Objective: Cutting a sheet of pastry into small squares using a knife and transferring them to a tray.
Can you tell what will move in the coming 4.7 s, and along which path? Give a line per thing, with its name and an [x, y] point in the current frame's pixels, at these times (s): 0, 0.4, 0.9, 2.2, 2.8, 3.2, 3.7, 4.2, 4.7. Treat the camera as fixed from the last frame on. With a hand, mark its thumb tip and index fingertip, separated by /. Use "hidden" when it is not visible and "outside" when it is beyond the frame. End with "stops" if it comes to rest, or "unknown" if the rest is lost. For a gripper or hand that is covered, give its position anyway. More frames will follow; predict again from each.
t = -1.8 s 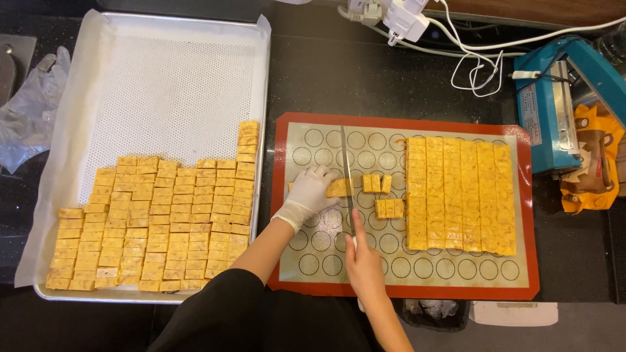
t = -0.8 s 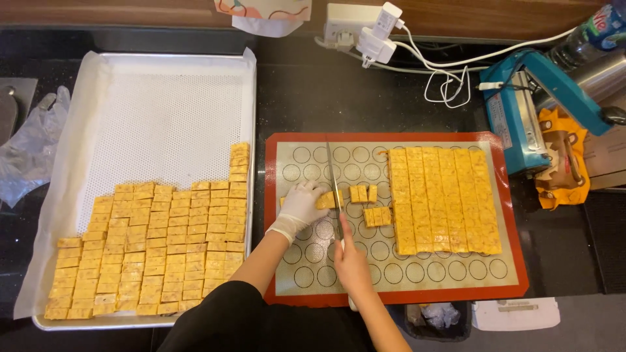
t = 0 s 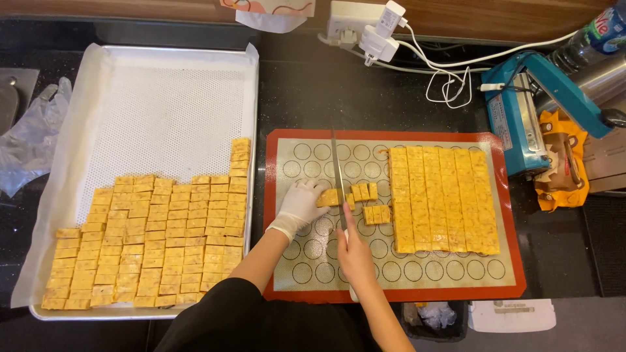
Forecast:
long knife with white handle: [340, 200] [338, 201] [338, 200] [347, 208] [328, 205] [327, 204] [323, 184] [340, 214] [324, 211]
yellow pastry strip: [325, 198] [325, 198] [325, 198] [317, 198] [316, 199] [316, 199] [317, 199] [312, 199] [310, 199]
left hand: [328, 210]/[327, 189] [328, 211]/[326, 190] [328, 210]/[327, 190] [321, 212]/[317, 186] [324, 211]/[321, 190] [324, 210]/[321, 189] [322, 210]/[319, 193] [316, 212]/[314, 187] [313, 211]/[309, 190]
right hand: [341, 233]/[349, 207] [338, 232]/[345, 206] [338, 231]/[345, 204] [346, 241]/[354, 214] [330, 240]/[337, 213] [329, 240]/[335, 212] [320, 211]/[326, 183] [339, 252]/[348, 224] [326, 248]/[333, 220]

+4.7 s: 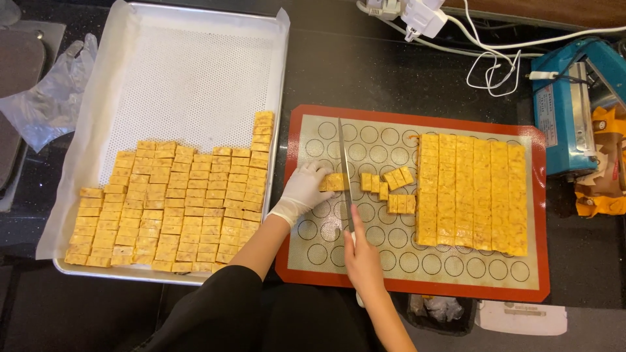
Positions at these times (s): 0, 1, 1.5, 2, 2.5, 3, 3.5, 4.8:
long knife with white handle: [347, 196] [346, 196] [346, 190] [345, 171] [361, 200] [339, 196] [335, 193] [332, 188]
small yellow pastry piece: hidden hidden [347, 182] [355, 183] [364, 183] stops
right hand: [346, 234]/[356, 206] [343, 233]/[354, 204] [340, 234]/[351, 205] [341, 205]/[348, 178] [357, 235]/[367, 207] [339, 233]/[348, 204] [335, 232]/[344, 203] [333, 223]/[342, 193]

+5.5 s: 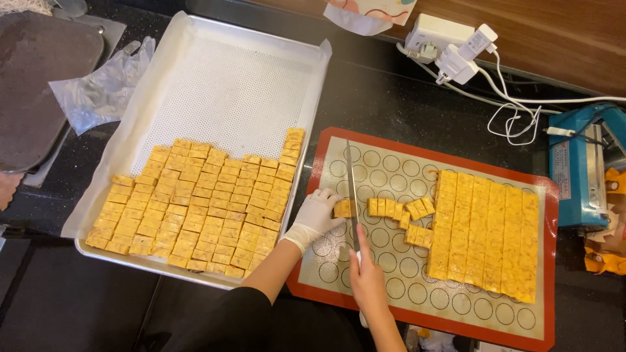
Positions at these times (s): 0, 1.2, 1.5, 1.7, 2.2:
long knife with white handle: [354, 215] [364, 222] [349, 218] [343, 217] [341, 217]

